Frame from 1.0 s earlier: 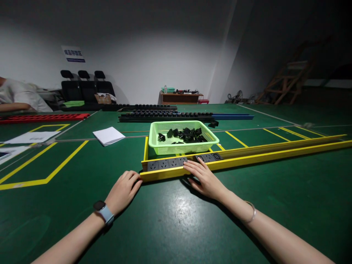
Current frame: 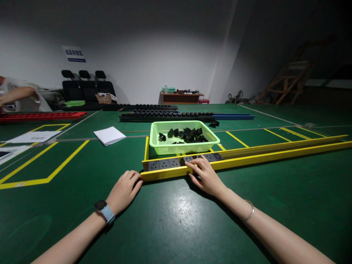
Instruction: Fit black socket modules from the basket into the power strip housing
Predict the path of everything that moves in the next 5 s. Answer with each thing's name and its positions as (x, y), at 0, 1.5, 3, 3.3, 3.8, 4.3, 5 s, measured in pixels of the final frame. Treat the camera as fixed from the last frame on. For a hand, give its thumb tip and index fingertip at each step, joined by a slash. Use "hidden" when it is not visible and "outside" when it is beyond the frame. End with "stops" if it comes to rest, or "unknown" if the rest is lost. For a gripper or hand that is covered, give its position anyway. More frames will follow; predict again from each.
yellow power strip housing: (245, 158) (245, 158) (246, 158) (246, 158) (246, 157) (243, 158) (241, 164)
black three-pin socket module: (174, 163) (174, 163) (183, 161) stops
right hand: (192, 174)/(186, 163) (188, 182)/(179, 167) (189, 178)/(185, 163) (187, 180)/(178, 167) (187, 179)/(177, 167) stops

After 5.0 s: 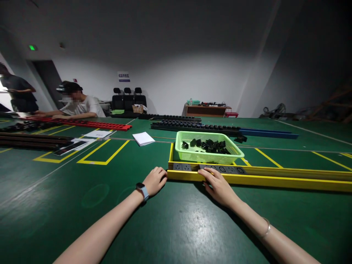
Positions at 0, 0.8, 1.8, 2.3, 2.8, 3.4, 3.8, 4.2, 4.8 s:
yellow power strip housing: (264, 179) (261, 178) (271, 177) (284, 177) (288, 174) (279, 174) (283, 174) stops
black three-pin socket module: (187, 168) (187, 168) (187, 168) (187, 168) (187, 168) (203, 168) (207, 167) (212, 167) (215, 168)
black three-pin socket module: (205, 168) (207, 168) (208, 168) (223, 169) stops
right hand: (208, 183)/(199, 172) (210, 182)/(203, 172) (206, 176)/(198, 171) (223, 178)/(215, 173) (209, 186)/(201, 174) (208, 184)/(200, 173) (210, 183)/(205, 172) (212, 180)/(208, 171) (213, 178)/(212, 172)

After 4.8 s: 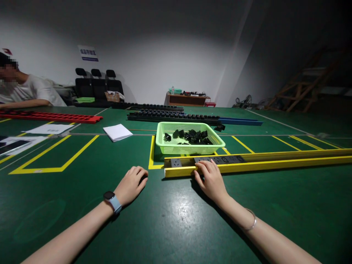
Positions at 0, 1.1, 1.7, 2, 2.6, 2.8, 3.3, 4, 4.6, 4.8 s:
yellow power strip housing: (262, 162) (265, 162) (265, 162) (264, 162) (254, 161) stops
black three-pin socket module: (175, 163) (183, 162) (190, 161) stops
black socket module with white outline: hidden hidden hidden hidden hidden hidden (191, 130) (171, 144) (166, 156) (165, 154)
right hand: (197, 172)/(196, 165) (187, 181)/(182, 167) (190, 177)/(188, 164) (190, 176)/(188, 164) (201, 137)/(201, 136) (192, 138)/(192, 136) (189, 133)/(189, 127) (169, 149)/(168, 142) (163, 163)/(158, 152) (163, 162)/(162, 149)

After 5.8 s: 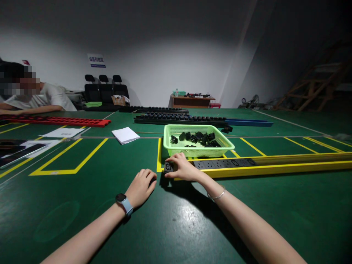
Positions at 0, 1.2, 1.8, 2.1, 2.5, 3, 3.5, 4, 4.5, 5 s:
black socket module with white outline: (169, 166) (169, 166) (169, 168) (170, 169) (172, 169) (173, 167) (182, 165) (190, 165) stops
right hand: (166, 178)/(165, 162) (169, 176)/(165, 159) (170, 176)/(163, 165) (168, 176)/(165, 166) (166, 175)/(167, 168) (166, 170)/(171, 170) (178, 157)/(180, 169) (189, 154)/(191, 161) (218, 143)/(216, 142) (216, 151)/(211, 148)

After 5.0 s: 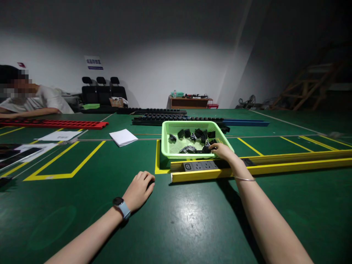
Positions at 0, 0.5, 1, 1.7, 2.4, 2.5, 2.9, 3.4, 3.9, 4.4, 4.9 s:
black socket module with metal tab: hidden hidden hidden (213, 144) (203, 136) (201, 136) (180, 149) (165, 167) (166, 169) stops
right hand: (214, 151)/(210, 149) (211, 151)/(209, 148) (210, 151)/(209, 146) (212, 146)/(212, 148) (207, 131)/(203, 134) (201, 132)/(199, 134) (178, 157)/(174, 146) (164, 176)/(164, 161) (165, 177)/(166, 165) (167, 179)/(165, 164) (168, 178)/(162, 162)

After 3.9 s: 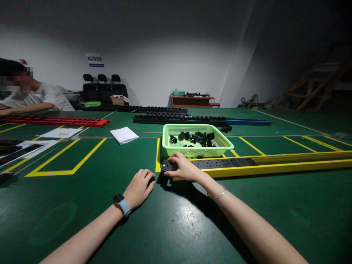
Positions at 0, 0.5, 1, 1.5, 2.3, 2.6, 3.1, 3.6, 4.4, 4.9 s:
yellow power strip housing: (267, 164) (267, 164) (267, 164) (267, 164) (267, 164) (267, 164) (267, 164) (267, 164) (283, 164) (281, 165)
black socket module with metal tab: (167, 166) (169, 167) (169, 166) (170, 165) (170, 166) (170, 166) (174, 167) (177, 165) (195, 173) (195, 173)
left hand: (155, 181)/(156, 180) (155, 181)/(156, 181) (155, 181)/(156, 181) (155, 181)/(156, 181) (155, 181)/(156, 180) (155, 181)/(156, 181) (155, 181)/(156, 181) (155, 181)/(156, 180) (156, 181)/(156, 181) (151, 176)/(152, 170)
right hand: (166, 175)/(166, 163) (168, 177)/(165, 163) (168, 176)/(163, 160) (169, 176)/(163, 160) (170, 176)/(165, 162) (170, 176)/(162, 161) (168, 178)/(168, 169) (168, 165)/(173, 169) (252, 169)/(256, 167) (244, 169)/(254, 173)

